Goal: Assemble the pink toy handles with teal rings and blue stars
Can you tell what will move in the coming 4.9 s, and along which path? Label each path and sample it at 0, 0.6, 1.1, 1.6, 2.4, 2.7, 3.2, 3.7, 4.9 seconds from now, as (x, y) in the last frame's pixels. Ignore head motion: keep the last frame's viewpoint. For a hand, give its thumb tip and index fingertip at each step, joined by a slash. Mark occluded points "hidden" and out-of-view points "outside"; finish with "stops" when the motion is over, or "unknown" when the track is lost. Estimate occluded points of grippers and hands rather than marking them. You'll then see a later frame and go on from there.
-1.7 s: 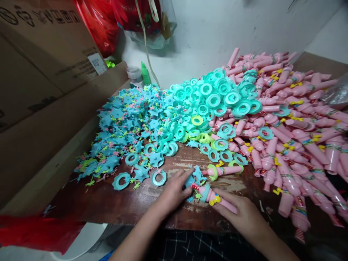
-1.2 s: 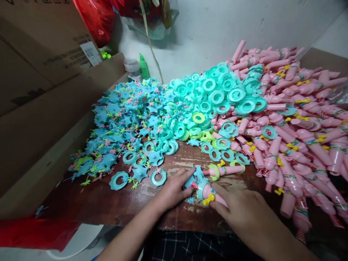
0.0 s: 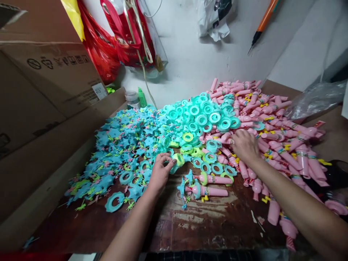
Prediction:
pink toy handle with green ring and blue star: (212, 179) (212, 179) (212, 179) (212, 179) (212, 179) (212, 179) (212, 179) (212, 179) (205, 175)
pink toy handle with teal ring: (206, 191) (206, 191) (206, 191) (206, 191) (206, 191) (206, 191) (206, 191) (206, 191) (198, 185)
blue star topper: (182, 188) (182, 188) (182, 188) (182, 188) (182, 188) (182, 188) (182, 188) (182, 188) (173, 173)
pink toy handle: hidden (220, 158) (202, 160) (195, 213) (184, 196) (189, 197) (212, 212) (209, 214) (198, 194)
lime green ring: (177, 159) (172, 154) (174, 153) (177, 196) (172, 189) (178, 185) (201, 205) (198, 209) (190, 195)
blue star topper: hidden hidden hidden hidden (135, 190) (126, 174) (183, 198) (183, 200) (171, 198)
left hand: (175, 159)/(173, 164) (177, 158)/(174, 145) (172, 153)/(168, 142) (174, 186)/(168, 173) (132, 202)/(141, 184) (123, 181)/(116, 165) (185, 203)/(185, 185) (184, 204)/(184, 184) (156, 176)/(156, 173)
right hand: (233, 141)/(233, 140) (215, 160)/(215, 151) (199, 167)/(203, 156) (197, 235)/(189, 201) (178, 199)/(182, 201) (183, 196)/(185, 204) (211, 216)/(210, 215) (206, 218)/(204, 214) (214, 193)/(195, 177)

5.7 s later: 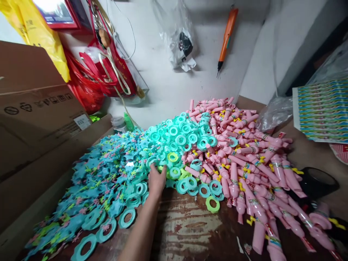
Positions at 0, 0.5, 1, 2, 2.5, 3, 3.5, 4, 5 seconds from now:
pink toy handle: hidden hidden hidden hidden hidden (229, 153) (186, 209) (196, 238) (177, 246)
teal ring: hidden hidden hidden hidden hidden (167, 232) (181, 223) (167, 216) (168, 239)
left hand: (164, 167)/(155, 164) (182, 157)/(181, 145) (175, 149)/(177, 143) (165, 191)/(164, 194) (156, 152)/(161, 146) (179, 234)/(174, 241) (191, 225)/(193, 222) (166, 200)/(174, 200) (141, 224)/(139, 222)

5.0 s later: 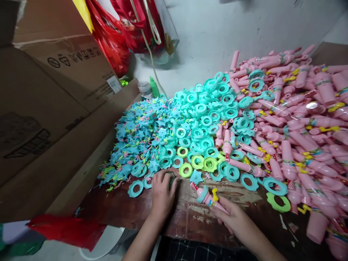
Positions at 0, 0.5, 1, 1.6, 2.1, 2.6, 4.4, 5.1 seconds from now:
pink toy handle: (212, 202) (229, 198) (230, 203) (236, 212) (233, 214) (231, 214) hidden (224, 193)
teal ring: (203, 194) (222, 185) (221, 192) (225, 202) (221, 207) (218, 206) hidden hidden
blue star topper: (196, 177) (196, 177) (199, 183) (204, 192) (203, 193) (202, 193) (196, 184) (196, 184)
pink toy handle: hidden hidden hidden hidden hidden hidden (221, 180) (218, 186)
left hand: (177, 178)/(175, 177) (197, 181)/(197, 169) (201, 196)/(209, 183) (203, 197)/(208, 182) (205, 200)/(207, 178) (207, 201)/(207, 180) unknown
right hand: (209, 205)/(209, 206) (227, 202)/(228, 209) (227, 209)/(228, 211) (234, 219)/(233, 204) (232, 222)/(229, 206) (231, 222)/(226, 206) (228, 195)/(232, 186) (219, 195)/(222, 184)

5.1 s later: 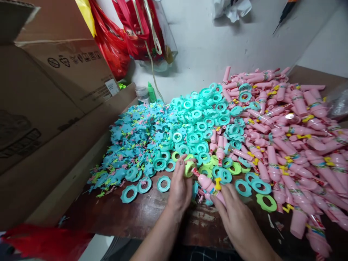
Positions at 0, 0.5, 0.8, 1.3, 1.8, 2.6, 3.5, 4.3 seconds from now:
pink toy handle: (213, 189) (201, 209) (200, 202) (206, 205) (219, 219) (217, 225) (228, 207) (230, 212)
lime green ring: (190, 169) (191, 194) (188, 191) (194, 194) (206, 212) (204, 215) (215, 202) (217, 208)
blue star topper: hidden hidden (157, 145) (171, 172) (188, 204) (188, 203) (199, 199) (199, 199)
right hand: (214, 197)/(217, 187) (203, 201)/(197, 212) (196, 198)/(198, 210) (205, 206)/(206, 218) (219, 223)/(215, 212) (220, 236)/(216, 221) (234, 218)/(230, 198) unknown

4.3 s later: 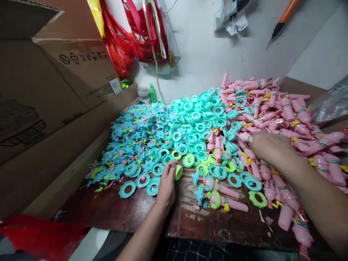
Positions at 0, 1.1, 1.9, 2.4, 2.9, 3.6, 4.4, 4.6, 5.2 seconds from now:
pink toy handle: hidden (189, 222) (193, 214) (195, 210) (207, 209) (210, 212) (211, 212) (212, 211) (204, 198)
lime green ring: (178, 172) (176, 211) (182, 208) (186, 206) (198, 200) (199, 199) (200, 204) (201, 203) (194, 193)
blue star topper: hidden hidden hidden (169, 159) (178, 183) (169, 180) (187, 193) stops
teal ring: hidden hidden hidden hidden (188, 184) (182, 187) (181, 177) stops
left hand: (175, 164)/(177, 163) (157, 185)/(148, 167) (172, 154)/(174, 146) (162, 171)/(167, 163) (177, 190)/(173, 175) (171, 184)/(164, 169) (188, 198)/(191, 184) stops

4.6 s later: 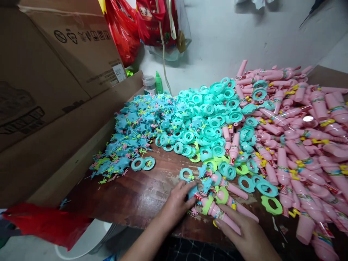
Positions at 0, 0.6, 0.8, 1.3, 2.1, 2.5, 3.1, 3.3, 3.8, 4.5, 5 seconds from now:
pink toy handle: (226, 184) (226, 184) (226, 184) (219, 178) hidden hidden hidden hidden hidden hidden hidden
blue star topper: (202, 171) (202, 171) (202, 171) (197, 167) hidden hidden hidden hidden hidden hidden hidden
pink toy handle: (235, 204) (235, 204) (235, 204) (223, 194) hidden hidden hidden hidden hidden hidden hidden
lime green ring: (222, 196) (222, 196) (222, 196) (214, 191) hidden hidden hidden hidden hidden hidden hidden
blue star topper: (207, 185) (207, 185) (207, 185) (198, 185) hidden hidden hidden hidden hidden hidden hidden
pink toy handle: (219, 214) (212, 201) (223, 217) (222, 205) hidden hidden hidden hidden hidden hidden hidden
lime green ring: (208, 204) (202, 196) (211, 206) (215, 209) hidden hidden hidden hidden hidden hidden hidden
blue star topper: (192, 192) (192, 192) (193, 193) (196, 219) hidden hidden hidden hidden hidden hidden hidden
pink toy handle: hidden hidden hidden hidden hidden hidden (218, 184) (218, 196) (203, 204) (216, 201) (226, 205)
lime green ring: hidden hidden hidden hidden (195, 161) (196, 159) (195, 163) (192, 173) (192, 189) (207, 190) (217, 192)
blue star topper: hidden hidden hidden hidden hidden hidden hidden hidden hidden (163, 155) (153, 141)
left hand: (194, 197)/(198, 183) (193, 196)/(198, 181) (195, 203)/(196, 180) (186, 177)/(190, 170) (201, 163)/(196, 164) (205, 160)/(198, 153) (190, 158)/(193, 151) (187, 160)/(193, 155) (161, 154)/(160, 143) (160, 154)/(162, 142) (155, 144)/(154, 133)
right hand: (217, 219)/(215, 205) (214, 201)/(210, 198) (231, 222)/(221, 200) (233, 197)/(220, 172) unknown

